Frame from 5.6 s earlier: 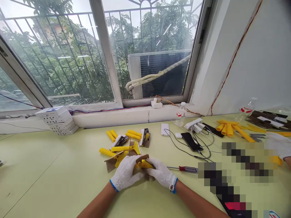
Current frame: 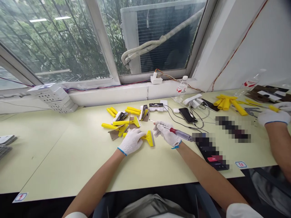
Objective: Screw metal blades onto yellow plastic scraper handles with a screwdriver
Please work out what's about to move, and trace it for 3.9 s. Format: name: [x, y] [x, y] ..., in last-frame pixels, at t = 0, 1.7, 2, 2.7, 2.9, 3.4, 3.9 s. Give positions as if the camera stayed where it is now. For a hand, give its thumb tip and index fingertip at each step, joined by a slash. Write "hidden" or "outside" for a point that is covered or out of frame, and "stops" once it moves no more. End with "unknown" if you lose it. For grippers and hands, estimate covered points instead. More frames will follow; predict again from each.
yellow plastic scraper: [145, 137] [143, 144] [142, 143] stops
red-handled screwdriver: [172, 130] [155, 126] [147, 124] [154, 122] [154, 121] [153, 122] [151, 126]
left hand: [139, 139]/[146, 135] [152, 140]/[152, 140] [150, 140]/[148, 141] [151, 143]/[147, 141] [152, 145]/[147, 141] [151, 143]/[147, 141] [151, 142]/[147, 141]
right hand: [160, 121]/[158, 123] [145, 129]/[151, 134] [142, 120]/[144, 116] [151, 111]/[157, 114] [152, 109]/[157, 112] [151, 110]/[156, 112] [147, 115]/[151, 116]

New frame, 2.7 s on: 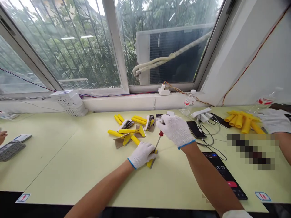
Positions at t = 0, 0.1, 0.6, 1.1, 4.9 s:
right hand: [159, 122]/[164, 126] [160, 121]/[164, 124] [159, 121]/[163, 124] [155, 127]/[158, 127] unknown

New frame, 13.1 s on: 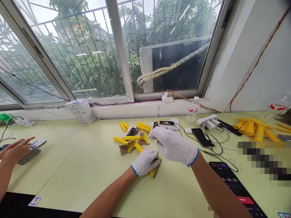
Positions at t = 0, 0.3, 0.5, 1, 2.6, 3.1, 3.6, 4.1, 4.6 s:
yellow plastic scraper: [150, 163] [150, 163] [151, 163] [150, 162] [155, 156] [155, 157] [155, 156] [155, 156] [153, 152]
red-handled screwdriver: hidden hidden hidden [161, 146] hidden hidden hidden [194, 135] [183, 138]
left hand: [160, 161]/[158, 161] [159, 161]/[156, 161] [160, 162]/[156, 162] [161, 168]/[155, 162] [157, 158]/[161, 155] [163, 155]/[165, 151] [180, 147]/[180, 142] [168, 144]/[171, 143] [148, 154]/[151, 153]

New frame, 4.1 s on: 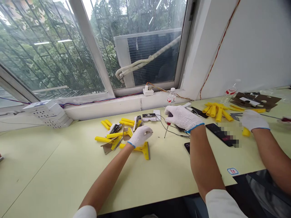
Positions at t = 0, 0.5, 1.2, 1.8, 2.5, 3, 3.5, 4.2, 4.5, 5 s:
yellow plastic scraper: [139, 148] [138, 145] [137, 147] [150, 138] [140, 138] [141, 142] [147, 140] [137, 146] stops
red-handled screwdriver: [169, 124] [160, 127] [149, 132] [151, 128] [155, 126] [157, 124] [157, 127] [146, 136] stops
left hand: [150, 135]/[153, 134] [132, 148]/[135, 146] [132, 148]/[135, 147] [145, 141]/[146, 140] [134, 141]/[137, 138] [134, 144]/[139, 142] [139, 142]/[145, 140] [140, 151]/[144, 148] stops

